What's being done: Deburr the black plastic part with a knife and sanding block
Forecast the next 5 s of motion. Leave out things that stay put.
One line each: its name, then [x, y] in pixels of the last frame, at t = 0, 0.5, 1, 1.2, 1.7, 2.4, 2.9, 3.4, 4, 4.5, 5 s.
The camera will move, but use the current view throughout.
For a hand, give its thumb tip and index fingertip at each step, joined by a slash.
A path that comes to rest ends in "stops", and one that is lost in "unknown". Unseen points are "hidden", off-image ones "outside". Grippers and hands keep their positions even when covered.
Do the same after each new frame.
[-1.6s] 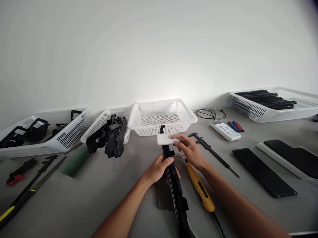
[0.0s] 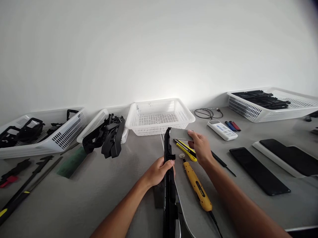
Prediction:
long black plastic part: [169, 185] [170, 185] [169, 185] [169, 184] [168, 185] [169, 185] [169, 185] [170, 184] [167, 182] [170, 180] [162, 170]
white and grey sanding block: [181, 134] [168, 145] [174, 143] [181, 136] [177, 145] [179, 138] [170, 130] [168, 138] [175, 137] [174, 139] [166, 141]
left hand: [175, 159]/[174, 172] [173, 158]/[172, 166] [172, 157]/[172, 166] [171, 156]/[173, 167] [171, 157]/[173, 169] [176, 162]/[175, 177] [175, 161]/[174, 174] [173, 160]/[172, 170] [168, 159]/[167, 160] [170, 156]/[168, 152] [157, 145]/[167, 155]
right hand: [186, 130]/[187, 139] [175, 138]/[182, 148] [178, 137]/[183, 146] [186, 132]/[186, 140] [181, 137]/[185, 145] [185, 133]/[189, 143] [178, 138]/[176, 127] [179, 136]/[177, 131] [181, 136]/[181, 133] [180, 138]/[182, 135] [173, 140]/[175, 138]

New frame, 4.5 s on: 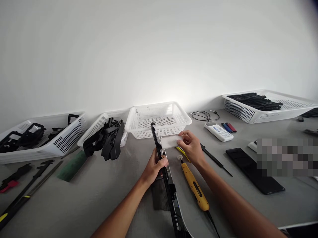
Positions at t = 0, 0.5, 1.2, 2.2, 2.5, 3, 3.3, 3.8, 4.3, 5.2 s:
long black plastic part: [168, 181] [160, 171] [163, 157] [162, 142] [159, 142] [160, 136] [156, 134] [157, 132] [155, 132] [154, 129]
white and grey sanding block: [171, 141] [164, 143] [167, 141] [176, 138] [175, 137] [168, 143] [176, 138] [172, 140] [165, 150] [162, 147]
left hand: [167, 157]/[166, 154] [155, 147]/[166, 157] [168, 156]/[168, 156] [172, 159]/[169, 156] [171, 158]/[169, 153] [171, 163]/[168, 151] [169, 158]/[162, 143] [169, 160]/[162, 142] [164, 159]/[164, 146] [165, 157]/[161, 143]
right hand: [177, 140]/[179, 137] [170, 142]/[173, 140] [175, 139]/[177, 136] [180, 138]/[182, 135] [181, 136]/[184, 132] [174, 142]/[177, 138] [181, 138]/[184, 134] [178, 139]/[181, 136] [171, 148]/[173, 143] [171, 144]/[173, 140]

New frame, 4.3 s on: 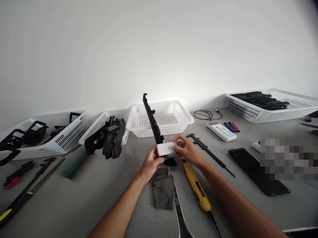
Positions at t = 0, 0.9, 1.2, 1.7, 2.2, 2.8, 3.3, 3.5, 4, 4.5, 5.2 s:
long black plastic part: [156, 131] [155, 128] [157, 126] [153, 125] [155, 126] [159, 125] [153, 126] [153, 126] [152, 128] [152, 132] [158, 136]
white and grey sanding block: [166, 149] [163, 146] [168, 143] [172, 142] [161, 147] [166, 147] [170, 138] [170, 145] [177, 142] [165, 145] [176, 141]
left hand: [165, 158]/[165, 145] [166, 157]/[163, 142] [167, 158]/[166, 146] [166, 155]/[161, 142] [170, 161]/[167, 150] [169, 159]/[166, 147] [168, 156]/[166, 146] [168, 156]/[165, 144] [165, 154]/[163, 145] [167, 156]/[171, 154] [168, 156]/[169, 150]
right hand: [172, 147]/[174, 142] [173, 143]/[175, 139] [174, 141]/[176, 138] [176, 141]/[178, 138] [170, 145]/[171, 141] [172, 143]/[173, 140] [173, 145]/[175, 146] [173, 143]/[178, 150] [180, 141]/[185, 146] [172, 144]/[175, 150] [179, 139]/[181, 145]

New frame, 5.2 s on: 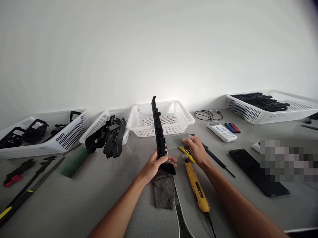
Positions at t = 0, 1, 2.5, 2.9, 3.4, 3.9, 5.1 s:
long black plastic part: [160, 136] [164, 140] [164, 164] [164, 171] [167, 177] [169, 179] [169, 180]
white and grey sanding block: [177, 141] [178, 137] [178, 138] [174, 141] [173, 142] [170, 138] [174, 138]
left hand: [169, 156]/[169, 150] [171, 158]/[166, 143] [165, 151]/[166, 154] [156, 145]/[170, 152] [160, 147]/[169, 158] [160, 151]/[170, 147] [164, 153]/[177, 154]
right hand: [180, 139]/[182, 145] [181, 136]/[182, 142] [180, 136]/[186, 144] [177, 139]/[184, 147] [177, 141]/[182, 148] [177, 145]/[171, 136] [179, 145]/[175, 137]

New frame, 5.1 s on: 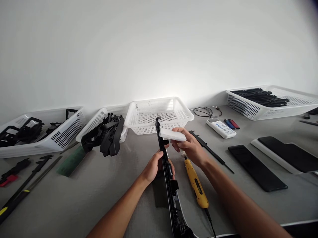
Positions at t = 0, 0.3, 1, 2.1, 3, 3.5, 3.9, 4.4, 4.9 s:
long black plastic part: [168, 177] [168, 178] [168, 178] [165, 185] [166, 185] [167, 185] [166, 184] [164, 185] [160, 188]
white and grey sanding block: [172, 135] [169, 141] [179, 130] [171, 145] [173, 140] [175, 140] [172, 140] [167, 141] [173, 139]
left hand: [163, 151]/[175, 151] [164, 151]/[174, 166] [163, 150]/[170, 149] [170, 154]/[172, 155] [168, 151]/[169, 157] [169, 152]/[169, 153] [170, 152]/[169, 153] [164, 150]/[166, 153] [168, 154]/[171, 152]
right hand: [178, 142]/[174, 134] [175, 136]/[179, 150] [185, 132]/[182, 132] [177, 146]/[173, 141] [174, 135]/[183, 145] [174, 136]/[183, 148] [173, 138]/[181, 148] [170, 145]/[169, 143] [178, 142]/[176, 141]

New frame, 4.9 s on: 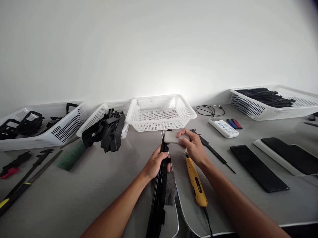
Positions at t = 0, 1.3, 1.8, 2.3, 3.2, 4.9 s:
long black plastic part: [160, 184] [160, 183] [161, 184] [163, 183] [168, 180] [149, 154]
white and grey sanding block: [175, 136] [178, 131] [178, 134] [168, 142] [172, 135] [167, 204]
left hand: [169, 152]/[172, 150] [166, 150]/[169, 144] [168, 152]/[171, 149] [168, 152]/[169, 148] [163, 144]/[162, 137] [146, 162]/[159, 156]
right hand: [179, 140]/[178, 138] [181, 140]/[179, 131] [180, 130]/[187, 143] [172, 136]/[182, 148] [175, 138]/[172, 130] [172, 204]/[168, 193]

